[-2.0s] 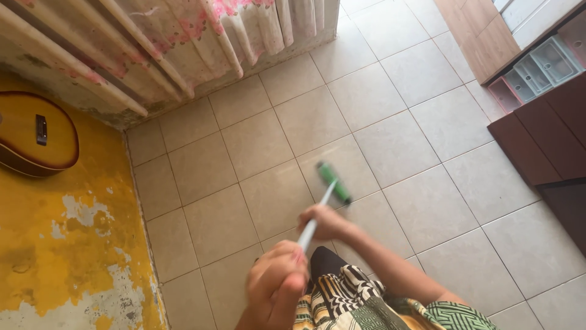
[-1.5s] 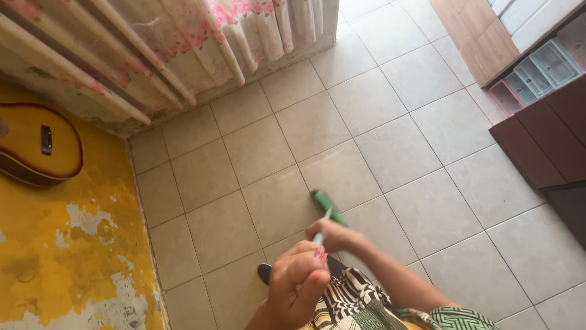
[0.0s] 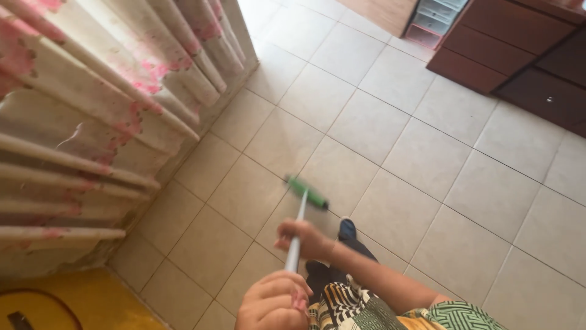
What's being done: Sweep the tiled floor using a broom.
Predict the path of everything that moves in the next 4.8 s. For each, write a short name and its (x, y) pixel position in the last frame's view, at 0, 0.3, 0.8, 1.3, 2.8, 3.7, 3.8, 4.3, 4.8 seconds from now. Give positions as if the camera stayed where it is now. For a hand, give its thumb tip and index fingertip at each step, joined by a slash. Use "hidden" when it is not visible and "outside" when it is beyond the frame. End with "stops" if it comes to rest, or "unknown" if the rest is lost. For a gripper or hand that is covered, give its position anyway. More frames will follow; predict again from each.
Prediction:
green broom with gray handle: (300, 215) (310, 209) (383, 107) (451, 163) (445, 178) outside outside outside outside
left hand: (314, 327)/(299, 310) (342, 245)/(329, 245) (379, 124)/(366, 136) (414, 105)/(403, 120) (414, 169)/(403, 157) outside outside outside outside
right hand: (279, 242)/(286, 235) (294, 237)/(291, 236) (341, 143)/(345, 141) (398, 165)/(397, 162) (407, 156)/(409, 156) (382, 327)/(384, 328) (399, 308)/(400, 309) outside outside

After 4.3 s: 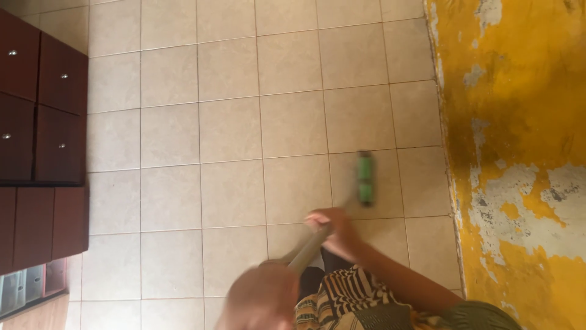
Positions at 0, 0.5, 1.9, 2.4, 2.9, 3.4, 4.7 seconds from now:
green broom with gray handle: (343, 208) (338, 207) (283, 202) (359, 220) (234, 244) (244, 256) (343, 227)
left hand: (305, 299)/(291, 300) (293, 266)/(290, 276) (269, 272)/(269, 275) (287, 265)/(296, 272) outside outside (277, 289)/(284, 285)
right hand: (309, 223)/(309, 223) (304, 221)/(303, 217) (258, 215)/(258, 215) (327, 223)/(326, 224) (227, 249)/(228, 248) (235, 269)/(237, 268) (310, 231)/(314, 232)

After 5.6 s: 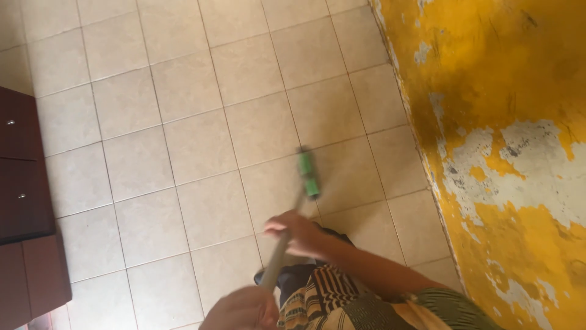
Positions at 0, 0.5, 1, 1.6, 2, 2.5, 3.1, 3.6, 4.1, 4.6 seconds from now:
green broom with gray handle: (297, 208) (385, 188) (257, 240) (349, 187) (253, 227) (275, 236) (254, 245) (236, 259) (325, 219) (249, 232)
left hand: (280, 301)/(270, 310) (340, 238)/(340, 236) (314, 284)/(297, 292) (303, 246)/(303, 244) (210, 303)/(224, 309) outside outside outside (274, 292)/(272, 288) (301, 318)/(281, 329)
right hand: (268, 235)/(268, 234) (352, 200)/(355, 201) (239, 232)/(244, 234) (321, 200)/(325, 200) (236, 241)/(239, 243) (256, 252)/(259, 252) (243, 254)/(245, 256) (232, 273)/(233, 271) (300, 230)/(303, 231) (240, 247)/(242, 246)

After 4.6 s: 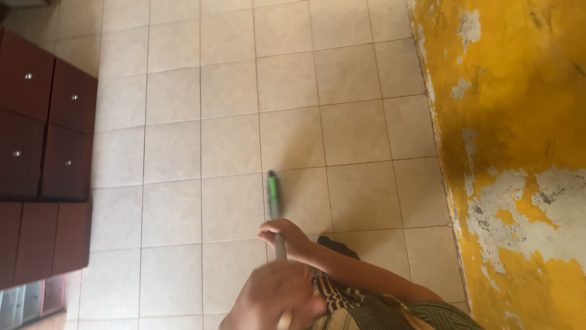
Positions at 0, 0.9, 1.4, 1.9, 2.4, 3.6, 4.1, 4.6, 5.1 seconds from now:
green broom with gray handle: (276, 217) (295, 175) (332, 142) (275, 125) (279, 104) (299, 78) (393, 96) (291, 87) (381, 68)
left hand: (318, 295)/(298, 300) (300, 225)/(291, 236) (268, 164)/(265, 170) (233, 133)/(225, 144) (249, 128)/(233, 136) (351, 86)/(328, 98) (349, 102)/(341, 111) (338, 60)/(313, 69) (346, 77)/(338, 87)
right hand: (260, 235)/(263, 235) (274, 192)/(275, 194) (304, 161)/(306, 163) (259, 149)/(260, 149) (253, 144)/(255, 144) (280, 117)/(282, 117) (365, 126)/(366, 126) (274, 114)/(276, 114) (352, 104)/(355, 104)

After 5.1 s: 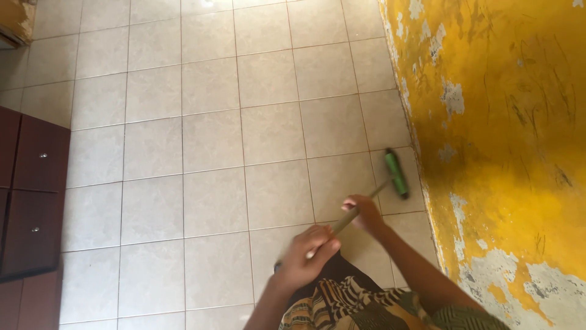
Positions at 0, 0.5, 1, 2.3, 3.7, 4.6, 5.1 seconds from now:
green broom with gray handle: (372, 195) (272, 208) (303, 222) (334, 223) (394, 208) (376, 176) (358, 172)
left hand: (336, 245)/(328, 251) (259, 256)/(262, 272) (263, 316)/(266, 310) (281, 276)/(281, 282) (361, 242)/(355, 248) (376, 226)/(358, 238) (342, 192)/(342, 211)
right hand: (341, 207)/(344, 208) (254, 226)/(255, 227) (282, 234)/(283, 235) (307, 231)/(309, 233) (364, 212)/(367, 212) (338, 194)/(340, 195) (325, 186)/(326, 187)

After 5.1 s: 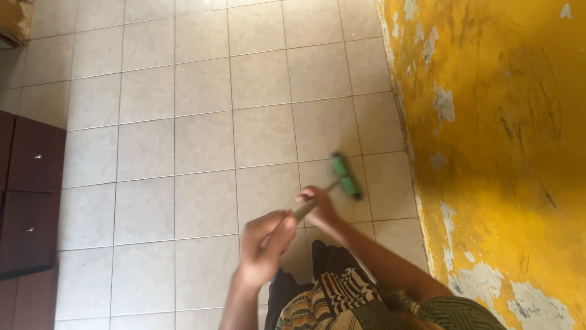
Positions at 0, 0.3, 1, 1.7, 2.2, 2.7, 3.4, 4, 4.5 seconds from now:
green broom with gray handle: (326, 191) (267, 216) (327, 175) (198, 134) (346, 104) (258, 51) (345, 59) (225, 57) (308, 71)
left hand: (292, 222)/(294, 239) (315, 246)/(299, 260) (270, 207)/(269, 216) (167, 170)/(148, 187) (297, 106)/(301, 121) (292, 18)/(271, 39) (303, 70)/(305, 87) (252, 16)/(233, 33) (260, 73)/(265, 92)
right hand: (301, 199)/(302, 201) (257, 209)/(261, 203) (306, 187)/(308, 190) (203, 162)/(203, 160) (331, 125)/(333, 124) (261, 81)/(259, 77) (324, 93)/(328, 93) (225, 96)/(227, 93) (299, 106)/(301, 104)

